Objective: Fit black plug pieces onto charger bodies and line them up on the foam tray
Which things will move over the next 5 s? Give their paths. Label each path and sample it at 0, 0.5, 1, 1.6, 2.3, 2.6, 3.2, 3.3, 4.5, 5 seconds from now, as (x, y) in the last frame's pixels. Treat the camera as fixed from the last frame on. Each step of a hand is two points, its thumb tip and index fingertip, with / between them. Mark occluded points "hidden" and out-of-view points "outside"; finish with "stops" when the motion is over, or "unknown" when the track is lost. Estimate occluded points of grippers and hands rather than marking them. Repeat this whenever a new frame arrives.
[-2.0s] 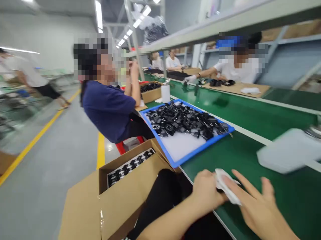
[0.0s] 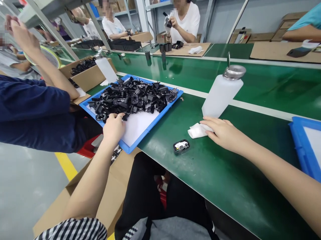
black charger body: (182, 146) (182, 146) (182, 146) (182, 146) (182, 146) (178, 151) (180, 151) (180, 150) (185, 149) (182, 159)
black two-pin plug piece: (124, 117) hidden hidden (213, 122) (190, 139) (182, 147) (182, 145) (182, 145) (185, 144) (187, 157)
right hand: (207, 128)/(199, 123) (204, 153)/(199, 157) (229, 198)/(224, 200) (215, 119)/(209, 126) (192, 140)/(187, 136) (184, 146)/(180, 143) (186, 147)/(181, 140) (186, 146)/(181, 139) (190, 149)/(190, 145) (191, 171)/(196, 159)

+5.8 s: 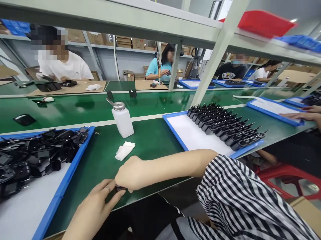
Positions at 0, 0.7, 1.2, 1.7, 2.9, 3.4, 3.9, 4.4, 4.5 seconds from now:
black charger body: (120, 189) (217, 139) (213, 137) (213, 136) hidden hidden hidden hidden hidden
black two-pin plug piece: (185, 152) (220, 135) (216, 133) (216, 132) hidden hidden hidden hidden hidden
black charger body: hidden hidden hidden hidden (83, 113) (96, 112) (147, 121) (117, 176) (119, 176)
left hand: (123, 190)/(122, 187) (128, 195)/(128, 184) (128, 195)/(128, 184) (129, 195)/(129, 184) (122, 194)/(126, 193) (122, 166)/(128, 165) (122, 196)/(125, 195) (112, 203)/(117, 204) (108, 204)/(114, 205)
right hand: (129, 190)/(130, 185) (224, 137)/(221, 134) (211, 140)/(214, 143) (214, 136)/(217, 139) unknown

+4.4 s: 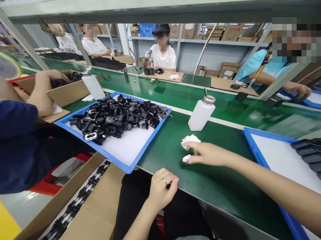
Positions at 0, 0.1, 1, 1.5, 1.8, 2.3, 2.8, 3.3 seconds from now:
white folded wipe: (190, 141) (190, 141) (183, 155) (197, 141) stops
black two-pin plug piece: hidden hidden hidden hidden hidden (146, 125) (191, 145) (198, 149)
left hand: (175, 177)/(179, 182) (174, 176)/(177, 180) (188, 164)/(184, 156) (173, 162)/(169, 151) (125, 132)/(129, 128) (146, 128)/(143, 126) (191, 154)/(186, 148) (178, 154)/(177, 148)
right hand: (186, 158)/(183, 147) (192, 137)/(192, 136) (191, 157)/(181, 156) (202, 136)/(204, 125) (201, 141)/(200, 133) (202, 140)/(200, 131) (206, 156)/(194, 139) (203, 152)/(200, 148)

